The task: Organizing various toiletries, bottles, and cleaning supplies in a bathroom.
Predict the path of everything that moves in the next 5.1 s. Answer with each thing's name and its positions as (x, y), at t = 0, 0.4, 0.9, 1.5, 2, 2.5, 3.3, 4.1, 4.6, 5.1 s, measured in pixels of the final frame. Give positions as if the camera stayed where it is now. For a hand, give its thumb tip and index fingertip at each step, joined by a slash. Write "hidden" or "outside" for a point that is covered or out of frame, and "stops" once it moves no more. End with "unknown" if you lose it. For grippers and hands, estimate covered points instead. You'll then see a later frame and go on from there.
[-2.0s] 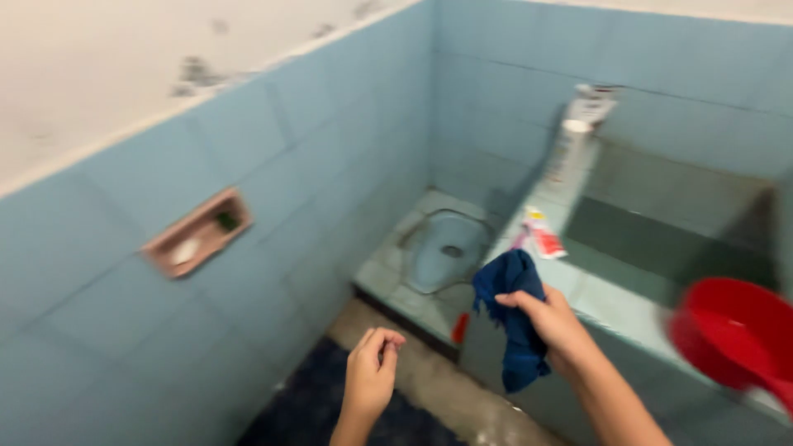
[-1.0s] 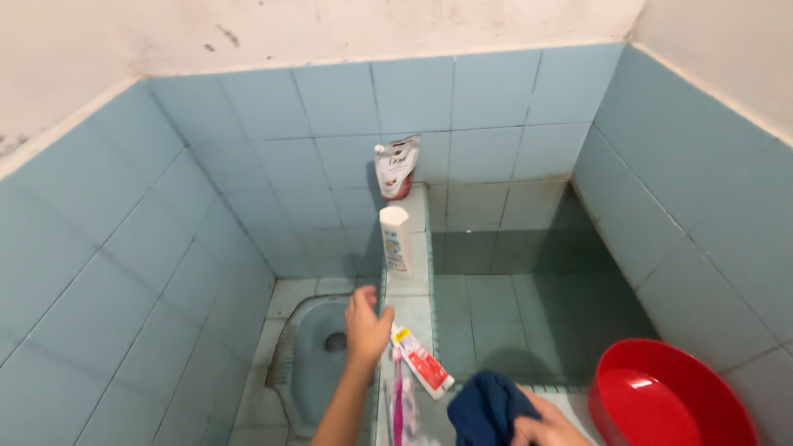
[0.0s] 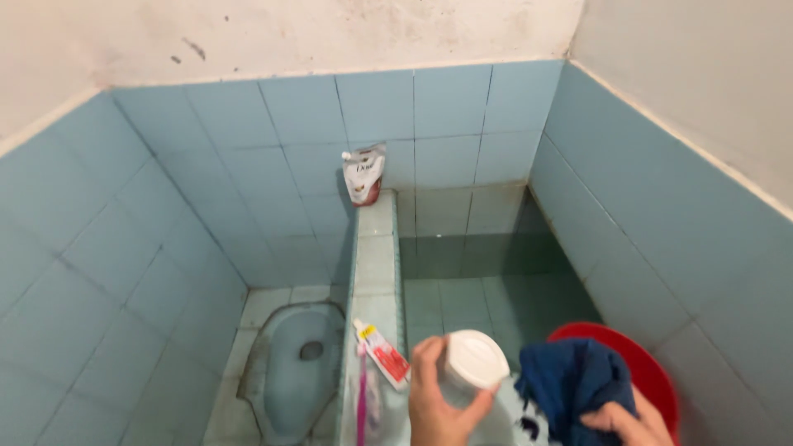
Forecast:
dark blue cloth: (572, 389) outside outside outside outside outside outside outside hidden hidden
white Clear shampoo bottle: (471, 378) outside outside outside outside outside outside hidden hidden hidden
left hand: (492, 390)/(445, 338) outside outside outside outside outside outside unknown
right hand: (605, 431)/(588, 379) outside outside outside outside outside outside outside unknown

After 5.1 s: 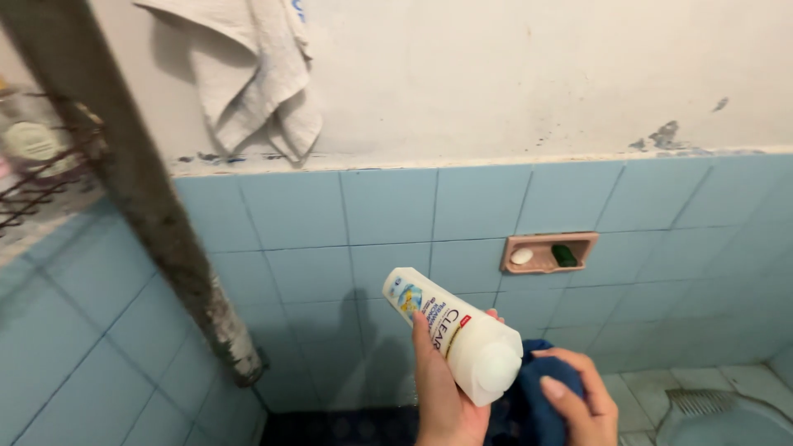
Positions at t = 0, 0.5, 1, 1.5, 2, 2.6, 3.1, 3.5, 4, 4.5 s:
dark blue cloth: (540, 394) (569, 366) (620, 352) (660, 390) (745, 369) (637, 408) (730, 392) (693, 385) (727, 433) (656, 418)
white Clear shampoo bottle: (452, 332) (505, 301) (538, 309) (552, 336) (554, 332) (564, 338) (599, 343) (590, 331) (601, 321) (585, 338)
left hand: (415, 317)/(452, 306) (470, 292)/(492, 283) (515, 309)/(526, 300) (523, 332)/(544, 324) (528, 326)/(544, 322) (534, 337)/(553, 335) (571, 338)/(586, 333) (576, 329)/(585, 340) (570, 309)/(591, 310) (566, 334)/(573, 339)
right hand: (550, 388)/(545, 356) (562, 361)/(567, 337) (588, 338)/(594, 322) (654, 363)/(621, 338) (732, 364)/(749, 326) (642, 411)/(633, 402) (714, 390)/(739, 367) (708, 412)/(695, 377) (703, 439)/(685, 409) (653, 429)/(658, 412)

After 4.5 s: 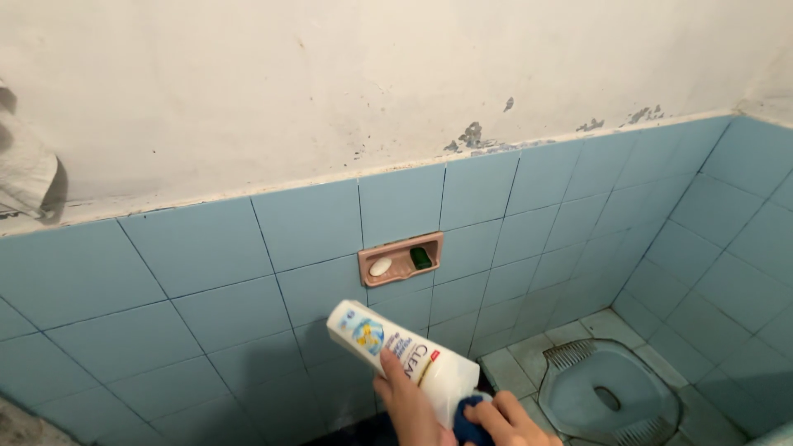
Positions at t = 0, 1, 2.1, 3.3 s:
dark blue cloth: (471, 421) (491, 440) (399, 427) (109, 392)
white Clear shampoo bottle: (403, 356) (407, 333) (276, 314) outside
left hand: (380, 359)/(396, 358) (374, 333)/(403, 317) (298, 320)/(280, 314) outside
right hand: (467, 436)/(474, 413) outside/(483, 421) (391, 404)/(363, 365) (112, 360)/(144, 334)

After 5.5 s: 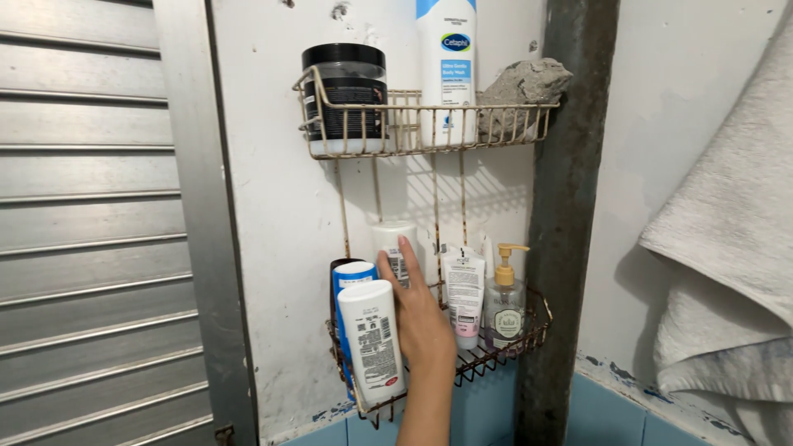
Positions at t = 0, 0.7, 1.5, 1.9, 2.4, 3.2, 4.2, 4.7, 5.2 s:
white Clear shampoo bottle: (395, 258) (367, 273) (367, 273) hidden hidden hidden hidden hidden hidden
left hand: (418, 313)/(399, 238) (471, 328)/(460, 279) outside unknown

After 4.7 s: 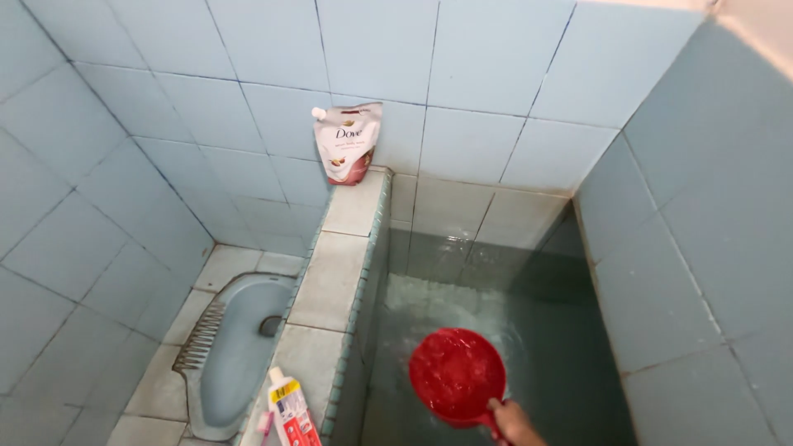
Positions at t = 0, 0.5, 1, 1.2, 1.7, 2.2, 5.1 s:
red plastic water dipper: (457, 375) (499, 420) outside outside outside outside outside
right hand: (498, 403)/(491, 416) outside outside outside outside outside outside

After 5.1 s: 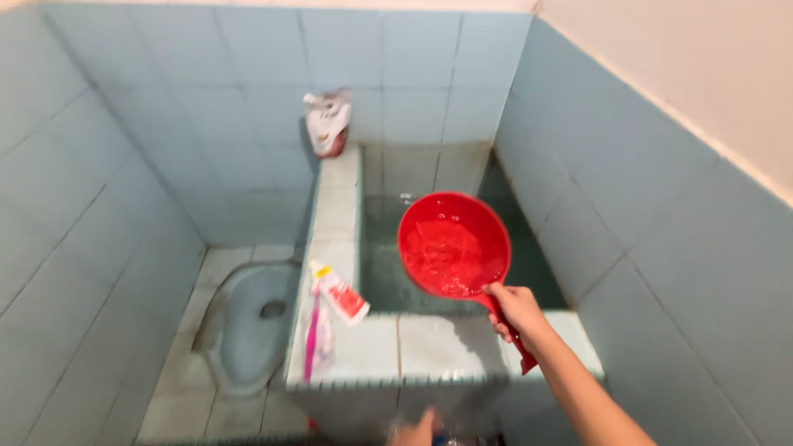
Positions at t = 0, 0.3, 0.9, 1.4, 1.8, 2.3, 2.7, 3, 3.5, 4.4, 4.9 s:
dark blue cloth: (444, 440) outside outside outside outside outside outside (455, 441) outside outside outside
red plastic water dipper: (454, 247) (443, 314) (438, 355) (469, 346) (463, 346) (532, 327) (541, 354) stops
left hand: (434, 411)/(434, 424) outside/(447, 439) outside outside/(451, 432) (469, 432)/(460, 431) outside/(470, 442) (503, 438)/(498, 415) (416, 426)/(409, 423) outside outside outside
right hand: (491, 288)/(489, 306) (472, 376)/(469, 395) (468, 410)/(463, 424) (474, 389)/(481, 383) (484, 387)/(483, 385) (575, 352)/(582, 360) outside/(462, 402) outside/(471, 408) outside (436, 414)/(433, 426) outside

